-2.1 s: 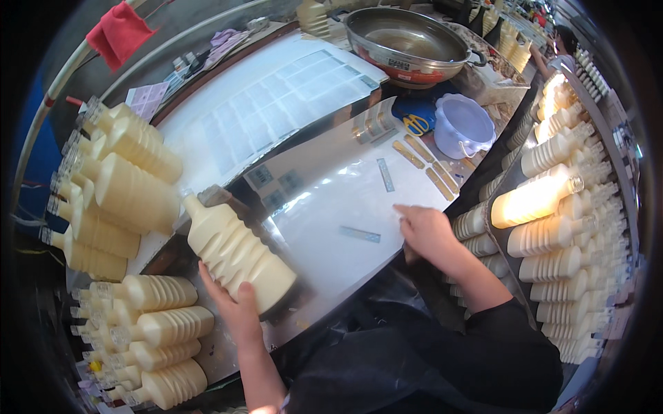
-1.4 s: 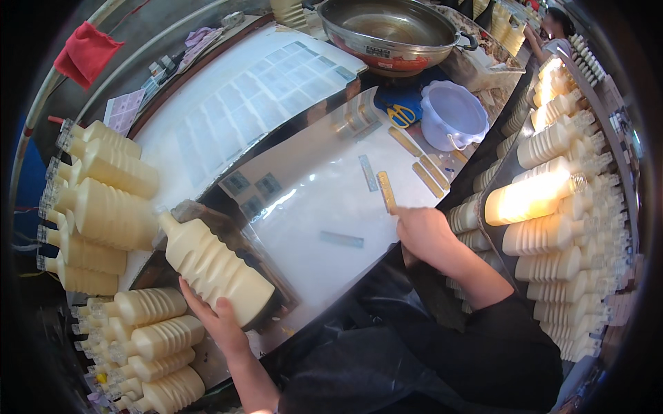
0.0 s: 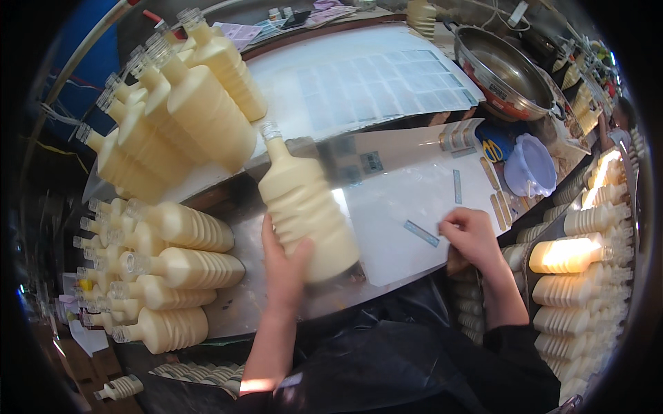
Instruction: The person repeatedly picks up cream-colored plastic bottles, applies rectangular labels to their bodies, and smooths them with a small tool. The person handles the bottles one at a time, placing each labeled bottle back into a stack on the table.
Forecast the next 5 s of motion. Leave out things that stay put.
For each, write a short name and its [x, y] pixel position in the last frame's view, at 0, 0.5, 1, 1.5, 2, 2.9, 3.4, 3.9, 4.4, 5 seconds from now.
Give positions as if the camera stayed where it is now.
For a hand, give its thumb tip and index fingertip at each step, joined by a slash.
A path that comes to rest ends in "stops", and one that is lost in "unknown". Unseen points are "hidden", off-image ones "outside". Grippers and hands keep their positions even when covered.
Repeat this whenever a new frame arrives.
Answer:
narrow gold label strip: [398, 215] [294, 183] stops
small brown scraper card: [456, 259] [353, 204] [348, 210] [355, 205] [347, 216] [352, 213] [347, 212] [348, 213] [348, 213] [352, 206]
left hand: [310, 240]/[272, 210] [259, 192]/[265, 180] [261, 183]/[272, 184] [257, 182]/[273, 181] [277, 184]/[272, 178] [276, 189]/[262, 178] [285, 188]/[268, 180] stops
right hand: [443, 226]/[443, 228] [313, 170]/[317, 176] [314, 171]/[321, 177] [322, 169]/[324, 167] [307, 181]/[314, 168] [311, 170]/[314, 166] [303, 181]/[317, 169] [310, 173]/[311, 168] [309, 174]/[312, 169] [316, 163]/[311, 163]

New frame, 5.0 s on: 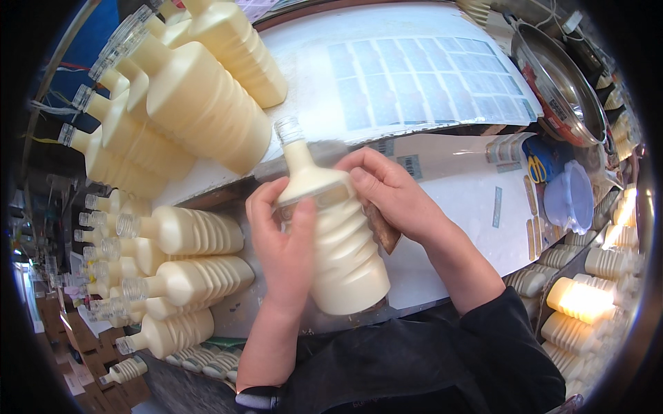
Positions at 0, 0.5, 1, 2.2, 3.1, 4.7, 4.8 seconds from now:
narrow gold label strip: [317, 198] [313, 200] [316, 196] [310, 205] [332, 192] [321, 196] [321, 195]
small brown scraper card: [384, 230] [380, 236] [378, 238] [380, 275] [406, 225] [383, 229] [384, 229]
left hand: [305, 202]/[285, 184] [298, 202]/[282, 183] [266, 199]/[284, 187] [318, 244]/[289, 196] [332, 238]/[287, 193] [295, 192]/[294, 184] [294, 191]/[294, 184]
right hand: [346, 172]/[338, 168] [339, 183]/[335, 175] [338, 184]/[338, 175] [368, 213]/[349, 183] [380, 187]/[364, 175] [343, 182]/[336, 171] [343, 182]/[336, 171]

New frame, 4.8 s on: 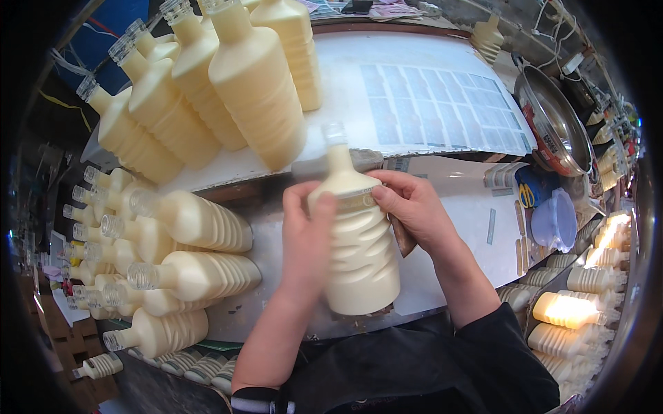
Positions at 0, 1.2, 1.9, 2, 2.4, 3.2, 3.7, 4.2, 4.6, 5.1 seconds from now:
small brown scraper card: [403, 235] [402, 234] [369, 157] [378, 152] [380, 157] [381, 179] [393, 182] [351, 209] [344, 200] [333, 189]
left hand: [327, 192]/[321, 187] [310, 195]/[318, 187] [317, 199]/[315, 189] [317, 198]/[315, 188] [338, 199]/[316, 186] [364, 249]/[313, 199] [349, 260]/[310, 211] [375, 254]/[331, 212] [371, 253]/[309, 213] [379, 255]/[306, 214]
right hand: [372, 189]/[362, 179] [377, 188]/[363, 181] [372, 151]/[378, 125] [381, 145]/[386, 119] [382, 151]/[386, 126] [384, 178]/[382, 145] [394, 193]/[395, 175] [380, 227]/[364, 213] [346, 258]/[318, 231] [354, 193]/[346, 174]

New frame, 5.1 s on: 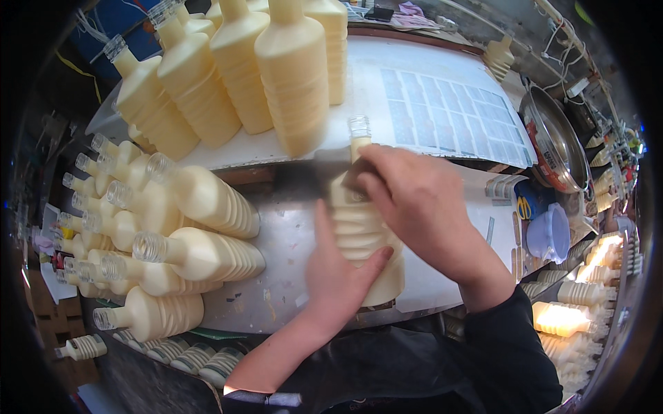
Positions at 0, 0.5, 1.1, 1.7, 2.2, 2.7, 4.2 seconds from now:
small brown scraper card: [357, 176] [361, 183] [392, 157] [397, 237] [396, 237] [401, 236] [387, 147]
left hand: [390, 247]/[320, 203] [384, 235]/[314, 181] [317, 183]/[339, 181] [349, 187]/[329, 171] [347, 186]/[334, 171] [347, 187]/[332, 172] [385, 252]/[344, 202]
right hand: [376, 182]/[372, 163] [370, 185]/[376, 165] [395, 150]/[402, 130] [373, 188]/[372, 178] [376, 187]/[368, 182] [377, 185]/[372, 182] [394, 143]/[397, 124]

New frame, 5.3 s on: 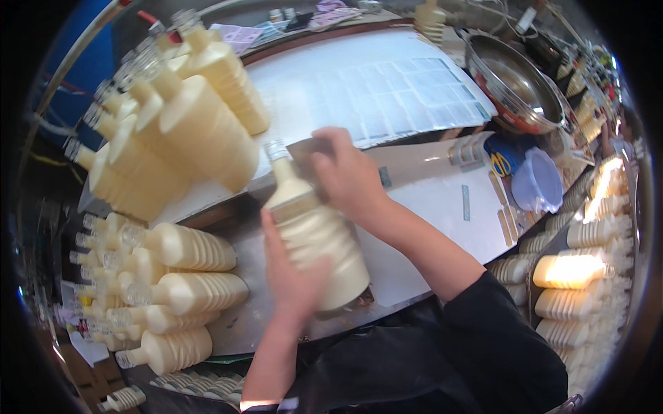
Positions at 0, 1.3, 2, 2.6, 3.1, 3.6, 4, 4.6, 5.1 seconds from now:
narrow gold label strip: [295, 207] [283, 204] [282, 202] [282, 198] [295, 195] stops
pale blue label with gold patch: hidden [443, 152] [454, 241] [462, 254] [407, 269] [329, 284] stops
small brown scraper card: [309, 159] [440, 207] [462, 294] [451, 299] [439, 304] [412, 310] [387, 315] [384, 302] [383, 302]
left hand: [320, 257]/[261, 209] [312, 281]/[265, 248] [307, 279]/[265, 247] [300, 276]/[265, 248] [320, 298]/[289, 270] [301, 275]/[292, 260] [296, 281]/[286, 263] [310, 287]/[287, 264] [307, 286]/[284, 265]
right hand: [316, 157]/[321, 134] [443, 179]/[444, 167] [465, 270]/[456, 251] [465, 275]/[466, 256] [413, 271]/[415, 270] [357, 304]/[345, 285] [372, 281]/[366, 258] [350, 271]/[347, 253] [349, 271]/[346, 253]

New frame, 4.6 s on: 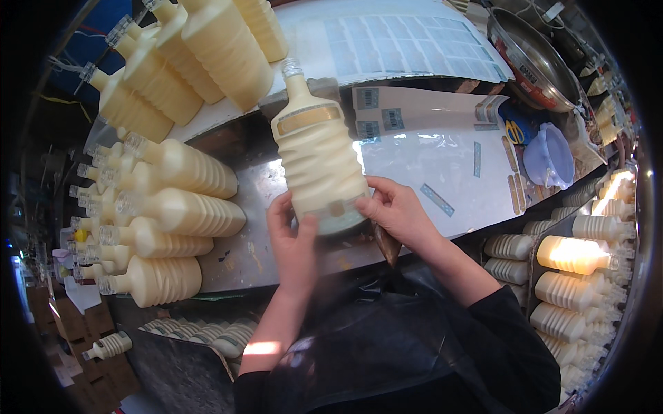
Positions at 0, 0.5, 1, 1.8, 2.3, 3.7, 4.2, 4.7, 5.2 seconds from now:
pale blue label with gold patch: [334, 213] [332, 214] [331, 213] [336, 209] [346, 205] [334, 214] stops
small brown scraper card: [387, 243] [386, 244] [387, 243] [406, 232] [408, 227] [388, 246] [354, 208] [342, 208] [371, 222]
left hand: [311, 213]/[290, 189] [309, 212]/[287, 190] [307, 215]/[289, 190] [334, 231]/[296, 193] [341, 227]/[301, 194] [306, 213]/[296, 194] [316, 221]/[288, 187] [304, 215]/[292, 188] [317, 218]/[290, 189]
right hand: [356, 202]/[354, 187] [355, 202]/[353, 187] [358, 201]/[352, 180] [388, 182]/[368, 182] [387, 175]/[363, 187] [359, 205]/[357, 182] [363, 212]/[359, 189] [357, 238]/[343, 214] [377, 214]/[381, 194]

